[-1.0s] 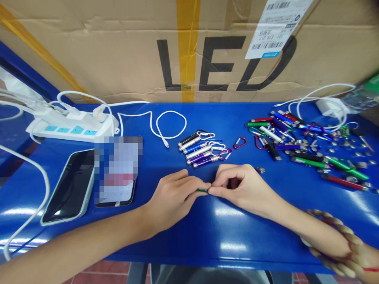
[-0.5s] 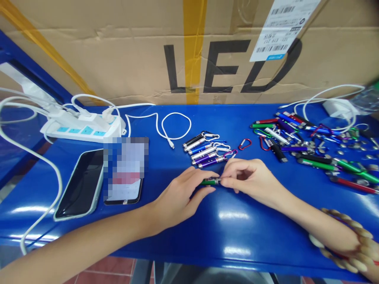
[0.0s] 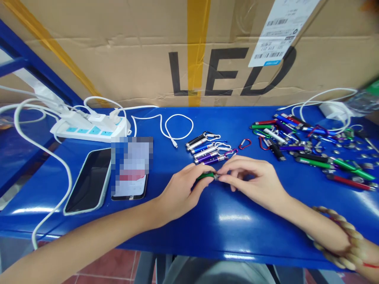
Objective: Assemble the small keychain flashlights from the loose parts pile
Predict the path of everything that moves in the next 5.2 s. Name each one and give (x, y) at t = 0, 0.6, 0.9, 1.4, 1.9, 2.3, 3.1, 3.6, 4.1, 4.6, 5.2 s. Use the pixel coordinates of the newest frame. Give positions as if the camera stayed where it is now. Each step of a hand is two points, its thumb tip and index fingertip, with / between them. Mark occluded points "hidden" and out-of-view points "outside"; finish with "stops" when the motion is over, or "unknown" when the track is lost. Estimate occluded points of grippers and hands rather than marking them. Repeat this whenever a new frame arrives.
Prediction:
green flashlight body: (205, 176) (207, 181) (209, 183) (209, 181) (208, 179) (210, 183) (209, 184) (210, 185) (210, 183) (210, 183) (211, 186)
small silver end cap: (217, 176) (220, 181) (221, 184) (219, 181) (218, 179) (220, 183) (221, 183) (220, 184) (218, 181) (220, 181) (223, 186)
left hand: (211, 177)/(217, 174) (213, 182)/(218, 175) (214, 185)/(224, 181) (213, 180)/(221, 180) (211, 180)/(221, 180) (212, 184)/(220, 187) (214, 185)/(222, 183) (216, 187)/(226, 183) (214, 183)/(223, 180) (216, 185)/(221, 185) (212, 187)/(218, 190)
right hand: (218, 178)/(219, 176) (217, 182)/(222, 181) (216, 190)/(222, 188) (215, 183)/(224, 185) (234, 179)/(224, 182) (223, 181)/(221, 185) (221, 184)/(223, 186) (216, 186)/(228, 191) (217, 182)/(225, 184) (232, 179)/(223, 181) (225, 184)/(224, 191)

